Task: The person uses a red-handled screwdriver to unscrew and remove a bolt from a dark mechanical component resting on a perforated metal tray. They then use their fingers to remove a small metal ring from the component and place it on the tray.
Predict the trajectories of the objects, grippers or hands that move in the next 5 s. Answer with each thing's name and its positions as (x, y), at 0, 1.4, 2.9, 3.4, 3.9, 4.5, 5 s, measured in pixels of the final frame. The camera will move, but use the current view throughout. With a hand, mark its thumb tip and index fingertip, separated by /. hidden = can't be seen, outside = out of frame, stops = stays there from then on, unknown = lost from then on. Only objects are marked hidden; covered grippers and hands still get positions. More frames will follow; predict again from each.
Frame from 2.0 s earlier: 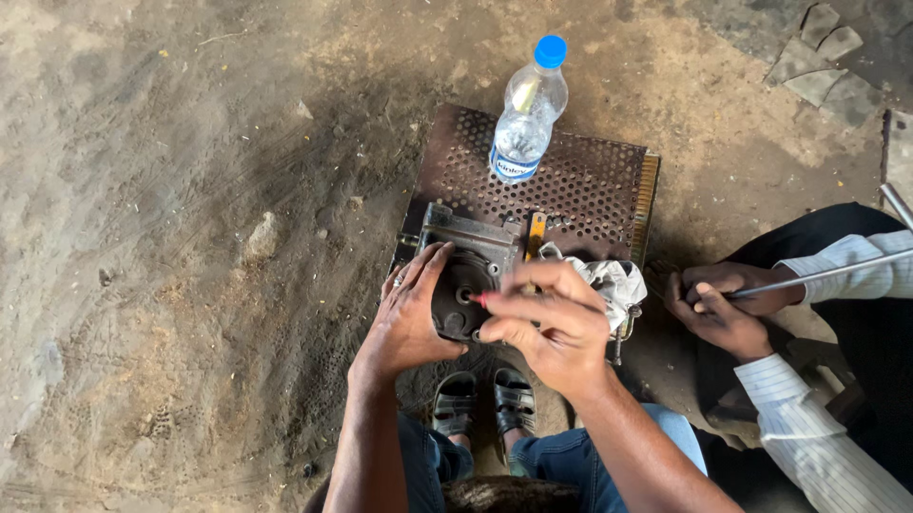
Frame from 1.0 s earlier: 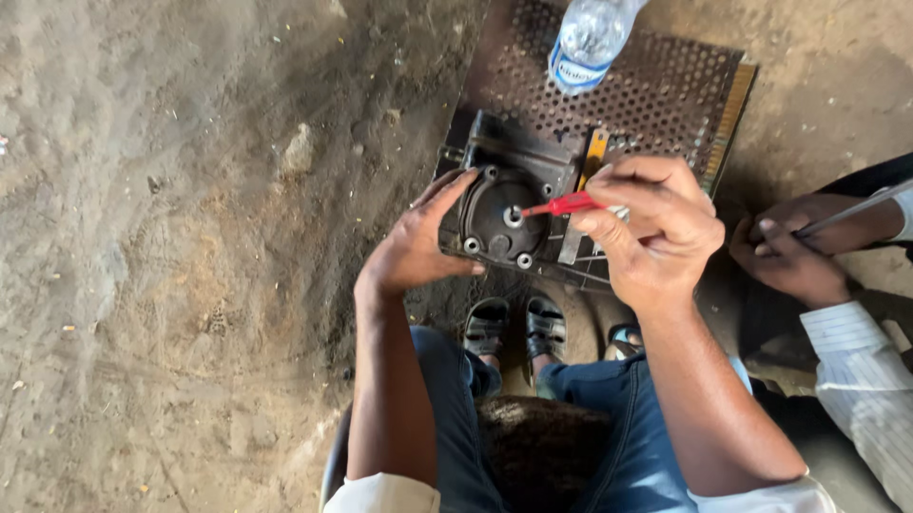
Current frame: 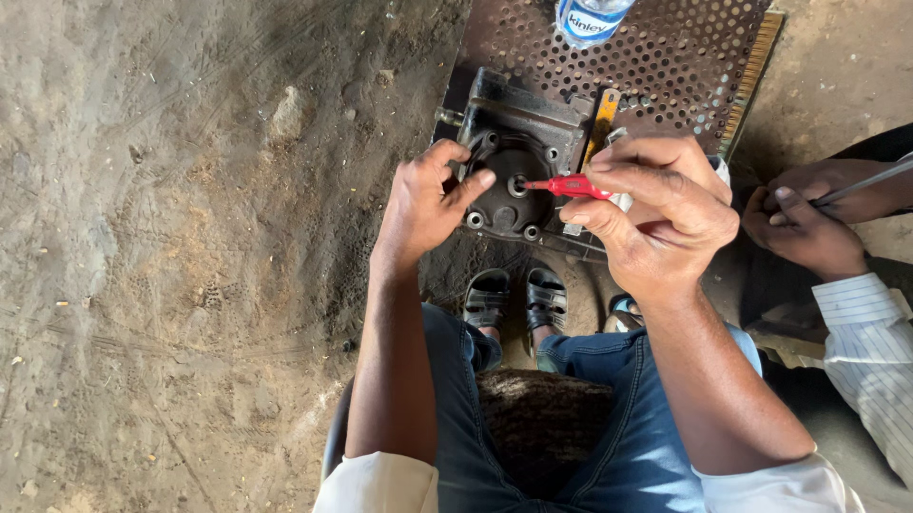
left hand: (492, 175)/(468, 156) (490, 180)/(466, 157) (495, 178)/(469, 155) (493, 179)/(468, 160) (511, 248)/(479, 122) (489, 260)/(480, 128) (469, 250)/(465, 143)
right hand: (563, 213)/(596, 171) (573, 206)/(587, 172) (561, 228)/(584, 197) (572, 214)/(583, 186) (575, 220)/(597, 195) (575, 197)/(602, 168) (574, 207)/(606, 185)

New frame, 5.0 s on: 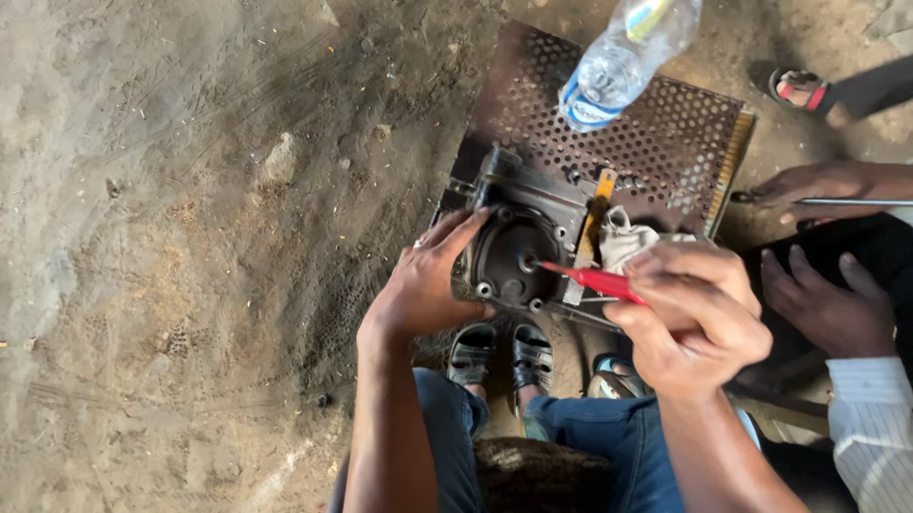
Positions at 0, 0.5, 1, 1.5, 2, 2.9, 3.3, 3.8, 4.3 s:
red-handled screwdriver: (602, 282) (603, 286) (595, 286) (699, 247) (668, 221) (652, 228) (651, 227) (645, 242) (612, 258)
left hand: (480, 318)/(481, 211) (491, 266)/(474, 254) (488, 262)/(475, 249) (482, 261)/(471, 261) (472, 246)/(453, 212) (479, 264)/(461, 267) (478, 269)/(458, 278) (466, 239)/(442, 269) (475, 252)/(467, 248)
right hand: (608, 303)/(640, 283) (630, 326)/(675, 295) (611, 317)/(655, 293) (764, 247)/(797, 231) (706, 206)/(729, 203) (688, 210)/(713, 207) (684, 204)/(704, 198) (694, 237)/(719, 225) (653, 259)/(690, 240)

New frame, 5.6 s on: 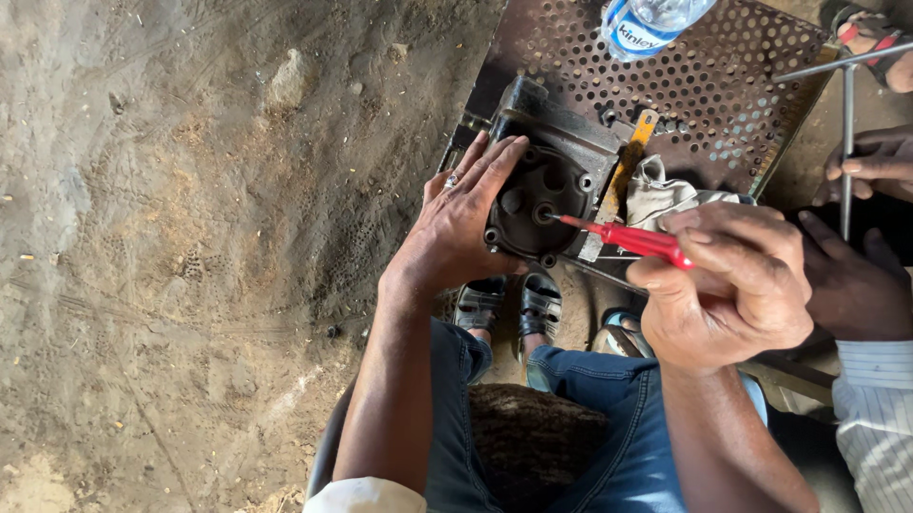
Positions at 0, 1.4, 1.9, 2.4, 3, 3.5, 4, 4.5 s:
right hand: (630, 260)/(689, 235) (662, 252)/(683, 227) (642, 253)/(669, 228) (634, 276)/(668, 246) (625, 273)/(660, 247) (651, 259)/(666, 238) (650, 256)/(666, 236) (636, 257)/(667, 237)

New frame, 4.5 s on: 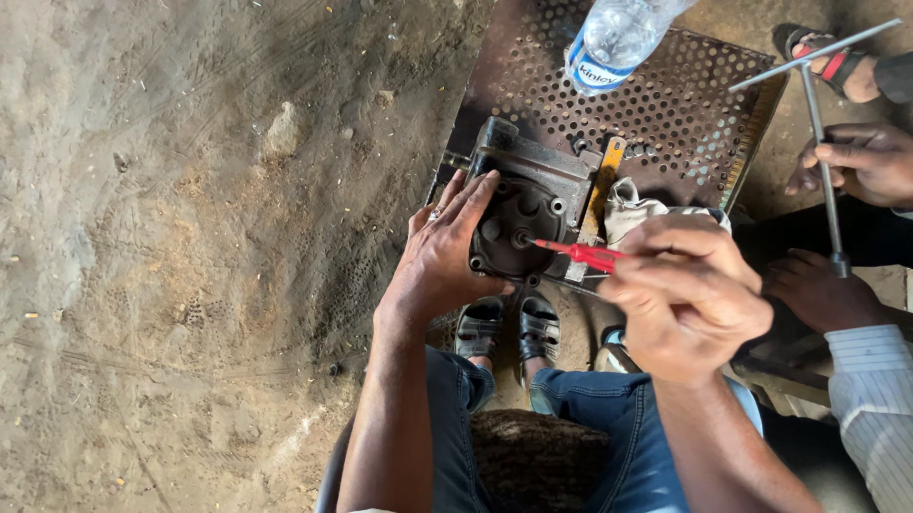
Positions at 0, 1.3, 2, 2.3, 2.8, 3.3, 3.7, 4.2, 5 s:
red-handled screwdriver: (588, 255) (616, 272) (647, 470) (602, 440) (688, 366) (653, 375) (620, 371) (606, 425) (579, 462)
left hand: (507, 298)/(490, 174) (496, 293)/(481, 171) (478, 298)/(510, 180) (488, 298)/(503, 199) (495, 307)/(502, 197) (493, 305)/(500, 196) (498, 313)/(503, 197) (517, 314)/(527, 202) (511, 315)/(524, 198)
right hand: (597, 275)/(623, 254) (613, 241)/(639, 219) (669, 419)/(685, 400) (630, 390)/(642, 371) (708, 290)/(729, 260) (680, 274)/(721, 241) (629, 269)/(677, 233) (589, 302)/(597, 280) (571, 321)/(606, 277)

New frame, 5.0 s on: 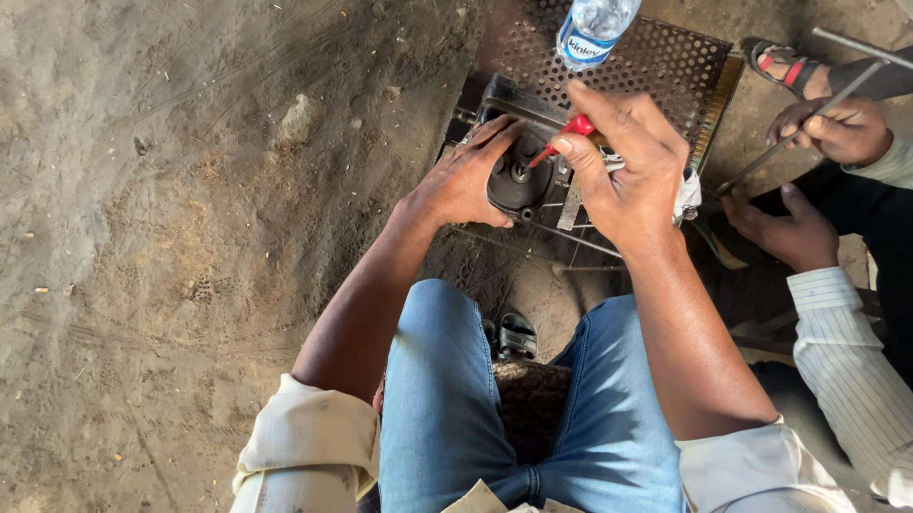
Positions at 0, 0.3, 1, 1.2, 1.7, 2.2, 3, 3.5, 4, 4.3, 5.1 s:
red-handled screwdriver: (559, 141) (561, 141) (742, 104) (700, 139) (671, 101) (661, 97) (653, 114) stops
left hand: (507, 227)/(517, 119) (510, 226)/(519, 122) (508, 227)/(517, 118) (510, 226)/(519, 113) (504, 213)/(483, 121) (505, 209)/(490, 116) (503, 208)/(481, 120) (515, 213)/(490, 123) (514, 218)/(492, 129) (516, 216)/(489, 124) (517, 223)/(477, 132)
right hand: (555, 139)/(578, 89) (569, 130)/(580, 97) (771, 133)/(788, 145) (696, 157)/(707, 166) (671, 124)/(683, 122) (628, 125)/(634, 102) (638, 106)/(650, 96) (572, 147)/(581, 138) (560, 157)/(567, 141) (559, 150)/(564, 136) (550, 157)/(559, 139)

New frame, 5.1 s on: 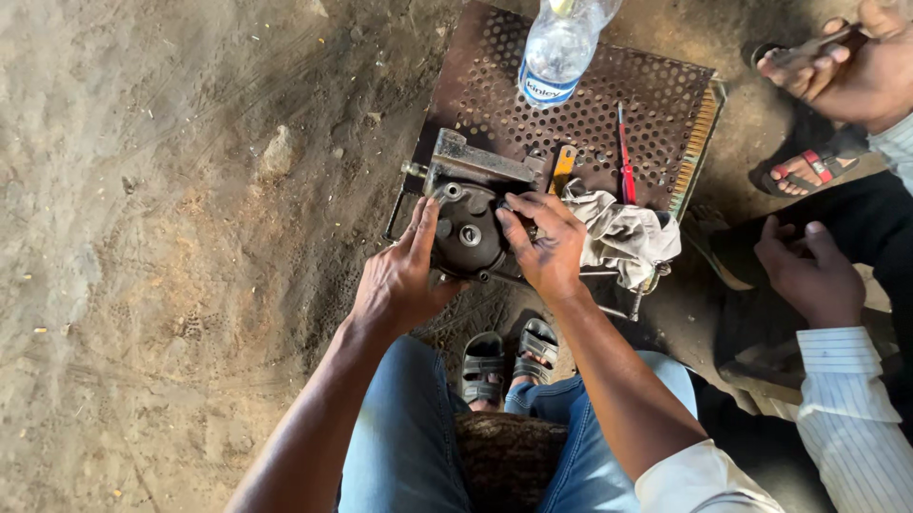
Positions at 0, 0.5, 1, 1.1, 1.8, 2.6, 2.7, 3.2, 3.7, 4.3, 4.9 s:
left hand: (468, 287)/(422, 195) (465, 285)/(425, 199) (463, 286)/(422, 199) (463, 286)/(421, 199) (463, 283)/(422, 199) (463, 283)/(424, 200) (463, 283)/(425, 199) (464, 284)/(423, 200) (465, 285)/(425, 201) (466, 282)/(425, 198) (474, 276)/(442, 202)
right hand: (503, 215)/(512, 198) (505, 216)/(509, 195) (503, 215)/(508, 197) (499, 213)/(512, 200) (502, 213)/(512, 202) (499, 215)/(511, 198) (501, 213)/(511, 198) (498, 216)/(507, 197) (501, 215)/(515, 198) (529, 198)/(537, 190) (534, 199)/(567, 188)

